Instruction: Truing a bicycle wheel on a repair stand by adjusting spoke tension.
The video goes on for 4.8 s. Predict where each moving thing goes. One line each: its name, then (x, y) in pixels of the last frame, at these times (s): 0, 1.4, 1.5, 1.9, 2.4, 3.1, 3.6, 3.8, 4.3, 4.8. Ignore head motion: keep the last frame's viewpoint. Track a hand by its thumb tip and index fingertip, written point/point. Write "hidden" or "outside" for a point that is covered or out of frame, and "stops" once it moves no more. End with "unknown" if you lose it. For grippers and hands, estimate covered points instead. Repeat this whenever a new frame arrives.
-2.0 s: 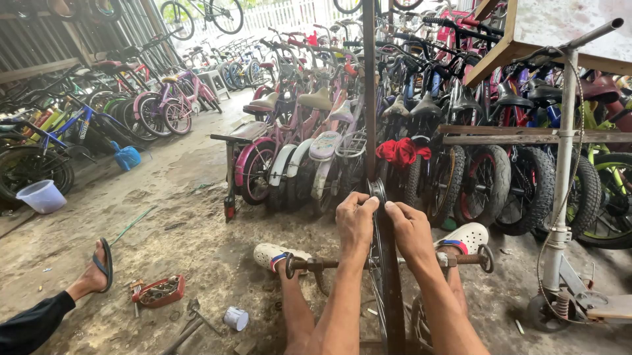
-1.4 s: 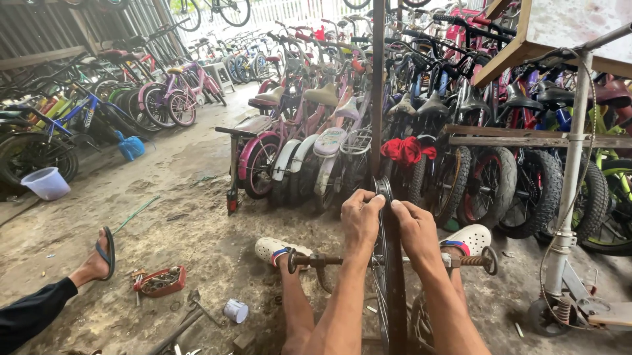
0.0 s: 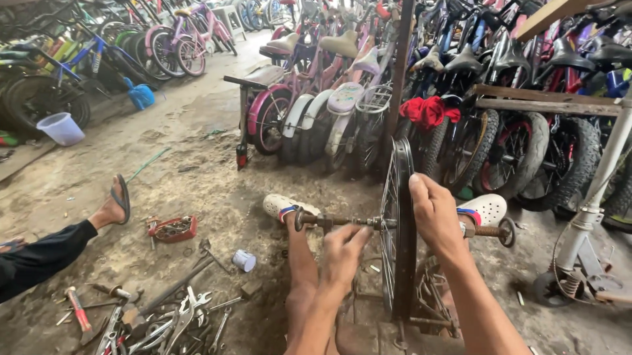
left hand: (364, 230)/(368, 234) (356, 263)/(361, 267) (379, 244)/(376, 250) (407, 220)/(396, 235) (374, 268)/(372, 268) (384, 283)/(382, 284) (378, 272)/(378, 271) (375, 274)/(377, 275) (378, 278)/(380, 280) (387, 282)/(384, 280)
right hand: (414, 178)/(413, 193) (480, 289)/(483, 281) (475, 290)/(480, 283) (444, 258)/(449, 251) (444, 302)/(447, 294) (437, 303)/(433, 299) (463, 298)/(459, 294) (461, 304)/(450, 307) (474, 312)/(442, 314) (495, 338)/(450, 313)

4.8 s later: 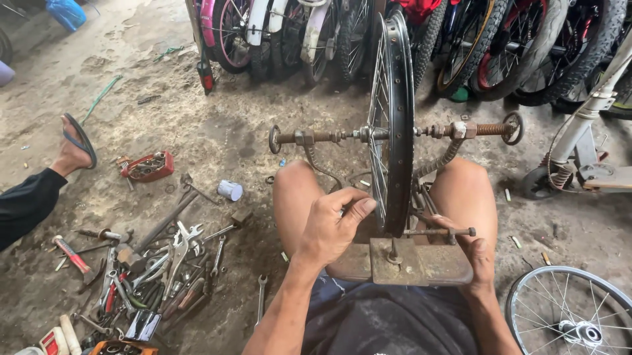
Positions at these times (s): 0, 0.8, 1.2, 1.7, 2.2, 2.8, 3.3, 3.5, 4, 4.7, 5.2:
left hand: (373, 202)/(370, 200) (393, 181)/(378, 185) (379, 231)/(372, 229) (383, 204)/(377, 200) (391, 206)/(383, 202) (390, 202)/(383, 202) (391, 222)/(380, 220) (385, 234)/(381, 217) (382, 186)/(375, 184) (371, 225)/(376, 217) (367, 203)/(368, 199)
right hand: (484, 240)/(439, 222) (507, 217)/(508, 206) (490, 225)/(492, 214) (480, 238)/(478, 222) (473, 234)/(468, 225) (476, 223)/(464, 238) (501, 215)/(491, 216) (518, 218)/(510, 218) (497, 224)/(490, 224) (479, 232)/(475, 221) (474, 230)/(465, 226)

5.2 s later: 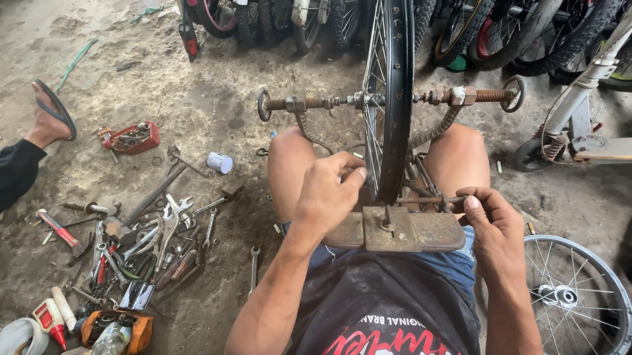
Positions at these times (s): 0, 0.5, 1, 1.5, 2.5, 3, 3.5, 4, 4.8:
black-rimmed spoked bicycle wheel: (390, 100) (390, 100) (389, 101) (389, 100) (387, 92) (389, 95) (391, 85) (396, 84) (388, 87)
round metal spoke wrench: hidden hidden hidden hidden (357, 156) (369, 167) (366, 161) (370, 163) (368, 168)
left hand: (362, 170)/(363, 166) (374, 173)/(375, 170) (389, 119)/(376, 126) (376, 146)/(366, 155) (359, 147)/(366, 141) (369, 158)/(367, 155) (360, 154)/(360, 152) (366, 161)/(371, 155) (366, 163)/(360, 161)
right hand: (468, 197)/(460, 193) (472, 196)/(460, 194) (457, 201)/(456, 201) (451, 201)/(457, 203) (447, 135)/(442, 131) (409, 153)/(404, 154) (399, 176)/(385, 174) (398, 173)/(386, 172) (399, 182)/(389, 183)

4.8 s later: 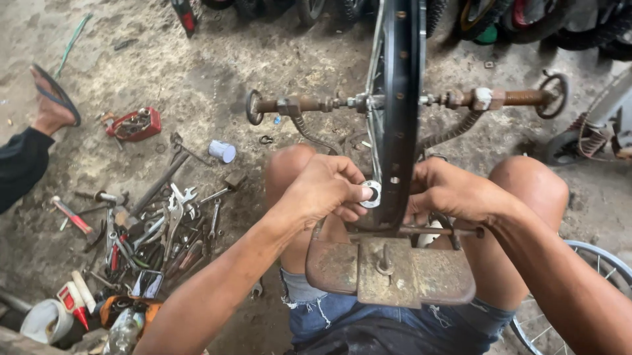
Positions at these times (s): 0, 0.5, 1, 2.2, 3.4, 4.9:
round metal spoke wrench: (370, 194) (377, 207) (375, 202) hidden hidden hidden
left hand: (368, 189)/(362, 185) (372, 203)/(372, 197) (375, 200)/(374, 196) (373, 201)/(374, 199) (382, 200)/(372, 199) (378, 194)/(376, 179)
right hand: (405, 211)/(394, 210) (409, 195)/(395, 182) (401, 215)/(386, 207) (393, 191)/(377, 175) (398, 213)/(377, 181) (386, 210)/(388, 209)

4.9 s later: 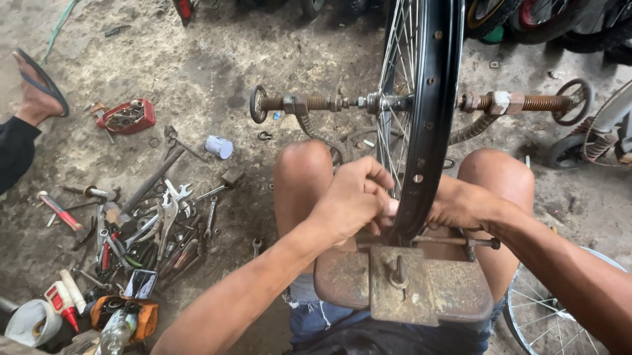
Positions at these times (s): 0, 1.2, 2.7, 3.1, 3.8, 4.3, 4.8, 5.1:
black-rimmed spoked bicycle wheel: (422, 105) (411, 111) (404, 106) (408, 105) (407, 106) (410, 107) (402, 109) (407, 105)
left hand: (390, 205)/(388, 189) (392, 214)/(390, 214) (380, 209)/(365, 217) (387, 203)/(375, 223) (376, 206)/(363, 229) (380, 219)/(374, 224) (383, 218)/(376, 208) (382, 206)/(385, 199)
right hand: (395, 219)/(397, 218) (402, 192)/(388, 164) (405, 225)/(380, 175) (409, 225)/(377, 185) (416, 223)/(380, 194) (406, 219)/(386, 196) (386, 218)/(382, 193) (392, 215)/(389, 190)

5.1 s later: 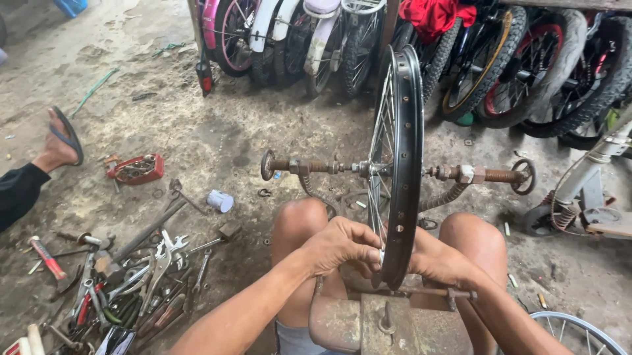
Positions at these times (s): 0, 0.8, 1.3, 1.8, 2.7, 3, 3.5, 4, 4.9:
left hand: (377, 256)/(380, 250) (380, 260)/(387, 249) (381, 257)/(389, 245) (385, 256)/(383, 252) (385, 257)/(379, 259) (380, 257)/(371, 263) (385, 263)/(381, 266) (380, 258)/(379, 263) (384, 261)/(377, 258)
right hand: (386, 265)/(383, 242) (389, 269)/(382, 247) (400, 241)/(390, 226) (399, 241)/(392, 229) (394, 249)/(388, 224) (396, 255)/(388, 224) (397, 247)/(390, 228) (396, 244)/(391, 219) (393, 247)/(389, 221)

